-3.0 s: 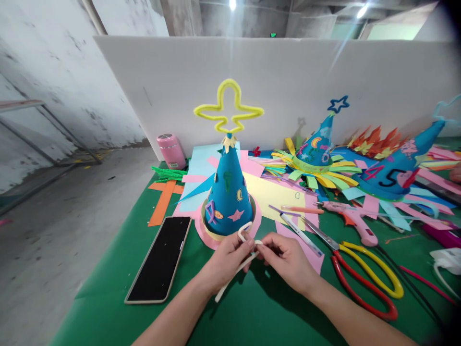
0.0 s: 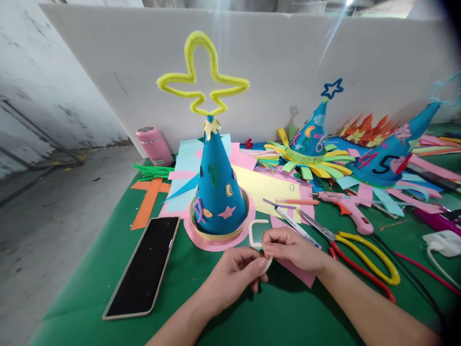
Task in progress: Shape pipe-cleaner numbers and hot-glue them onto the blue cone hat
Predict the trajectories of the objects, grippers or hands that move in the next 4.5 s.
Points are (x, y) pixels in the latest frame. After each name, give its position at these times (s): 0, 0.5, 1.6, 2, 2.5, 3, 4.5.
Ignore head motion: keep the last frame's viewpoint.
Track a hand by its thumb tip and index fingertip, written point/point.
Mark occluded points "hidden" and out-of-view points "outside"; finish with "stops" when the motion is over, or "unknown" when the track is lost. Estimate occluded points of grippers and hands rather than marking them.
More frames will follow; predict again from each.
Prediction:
white pipe cleaner: (269, 262) (267, 266) (278, 264) (278, 260) (278, 260) (277, 258) (280, 264)
left hand: (268, 260)/(266, 277) (250, 240)/(250, 250) (256, 252)/(247, 263) (255, 255)/(246, 264) (255, 250)/(251, 255) (253, 247)/(246, 259) (256, 247)/(258, 256)
right hand: (264, 247)/(271, 259) (260, 252)/(268, 264) (269, 255)/(273, 263) (268, 253)/(273, 258) (268, 252)/(274, 260) (265, 246)/(270, 257) (255, 234)/(260, 247)

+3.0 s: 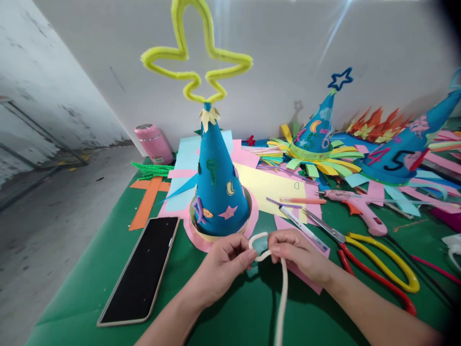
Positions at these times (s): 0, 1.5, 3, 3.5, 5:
white pipe cleaner: (283, 262) (287, 270) (289, 281) (289, 279) (273, 267)
left hand: (257, 251)/(249, 263) (260, 251)/(262, 260) (264, 257)/(262, 270) (260, 254)/(264, 268) (254, 244)/(248, 264)
right hand: (270, 249)/(275, 261) (258, 237)/(264, 251) (262, 245)/(264, 253) (262, 244)/(265, 254) (260, 250)/(267, 263)

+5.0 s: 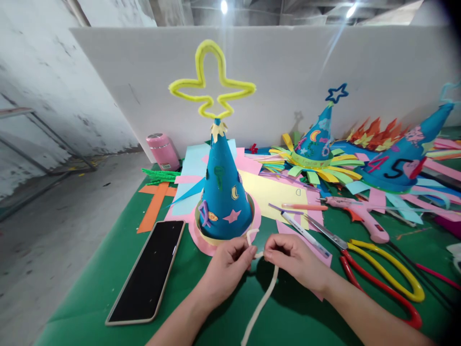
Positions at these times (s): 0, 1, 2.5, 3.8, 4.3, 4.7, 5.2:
white pipe cleaner: (276, 269) (282, 275) (271, 264) (273, 266) (261, 248) (266, 267) (270, 267)
pink paper scrap with a cut-out hole: (306, 264) (302, 265) (299, 273) stops
left hand: (257, 246)/(251, 265) (260, 256)/(255, 274) (258, 245)/(257, 262) (264, 266)/(256, 281) (268, 263)/(264, 275) (263, 270)/(255, 281) (257, 251)/(257, 257)
right hand: (263, 252)/(270, 265) (261, 252)/(272, 265) (265, 253)/(267, 262) (268, 251)/(275, 266) (265, 246)/(270, 265) (265, 252)/(271, 272) (267, 253)/(279, 267)

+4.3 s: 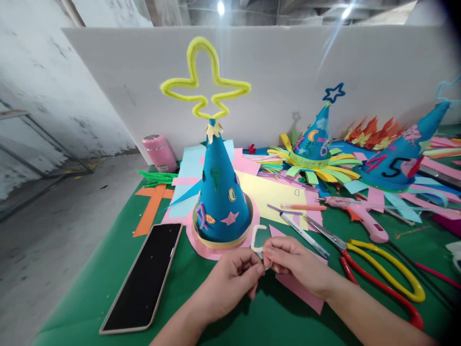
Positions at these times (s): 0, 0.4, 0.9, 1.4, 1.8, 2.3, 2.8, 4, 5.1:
white pipe cleaner: (259, 251) (265, 271) (269, 271) (277, 275) (276, 285) (274, 272) (275, 272) (273, 279) (274, 279)
left hand: (267, 266)/(263, 279) (262, 274)/(254, 286) (256, 255)/(256, 260) (262, 259)/(256, 271) (260, 270)/(256, 280) (259, 262)/(254, 274) (261, 260)/(256, 274) (258, 254)/(250, 269) (259, 254)/(251, 266)
right hand: (264, 250)/(269, 268) (263, 256)/(270, 276) (266, 256)/(278, 271) (266, 243)/(266, 250) (263, 248)/(274, 260) (263, 243)/(268, 253) (267, 236)/(271, 254) (260, 259)/(270, 269) (263, 257)/(272, 269)

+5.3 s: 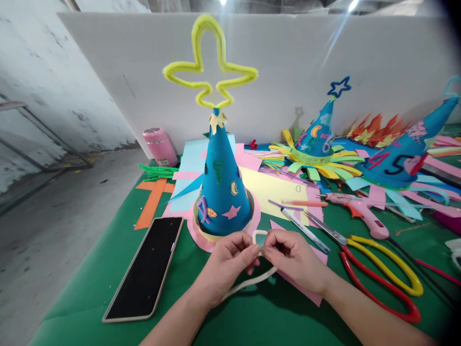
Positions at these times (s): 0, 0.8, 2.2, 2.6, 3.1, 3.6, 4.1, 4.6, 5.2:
white pipe cleaner: (274, 270) (279, 277) (270, 271) (271, 268) (269, 263) (269, 258) (263, 266) (264, 264) (264, 252)
left hand: (260, 246)/(255, 256) (265, 259)/(263, 273) (253, 236)/(253, 255) (257, 242)/(251, 253) (261, 246)/(260, 257) (263, 261)/(256, 274) (252, 266)/(245, 277) (257, 268)/(252, 281) (258, 262)/(254, 275)
right hand: (263, 251)/(272, 261) (264, 246)/(269, 256) (259, 256)/(270, 269) (263, 252)/(270, 264) (263, 247)/(268, 262) (264, 243)/(272, 258) (262, 258)/(277, 269) (260, 251)/(265, 261) (265, 238)/(273, 250)

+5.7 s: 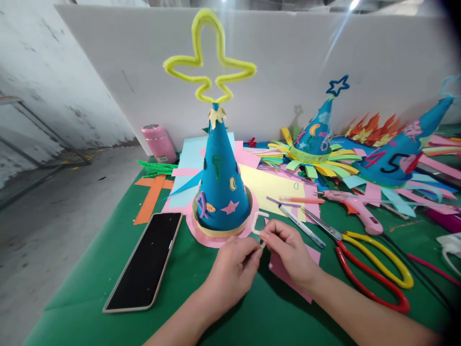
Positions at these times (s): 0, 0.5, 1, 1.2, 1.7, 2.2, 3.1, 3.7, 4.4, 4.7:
white pipe cleaner: (263, 243) (265, 242) (262, 230) (264, 228) (267, 245) (266, 233) (270, 231) (268, 219) (277, 214) (284, 218)
scissors with red and yellow handles: (349, 246) (349, 246) (349, 246) (349, 246) (349, 246) (349, 246) (352, 246) (362, 266) (322, 282) (320, 282)
pink paper scrap with a cut-out hole: (292, 267) (292, 267) (292, 267) (292, 267) (292, 267) (298, 257) (300, 254) stops
left hand: (260, 250)/(259, 267) (257, 249)/(258, 259) (254, 246)/(255, 257) (254, 243)/(255, 253) (256, 255)/(256, 266) (257, 248)/(256, 259) (259, 246)/(257, 262) (261, 234)/(261, 245) (271, 231)/(270, 240) (279, 238)/(276, 251)
right hand: (262, 231)/(271, 244) (263, 230)/(272, 239) (258, 238)/(263, 246) (260, 235)/(265, 245) (262, 232)/(269, 244) (284, 215)/(283, 228) (373, 255)/(369, 243) (382, 275)/(362, 258) (341, 327)/(316, 267) (335, 323)/(310, 270)

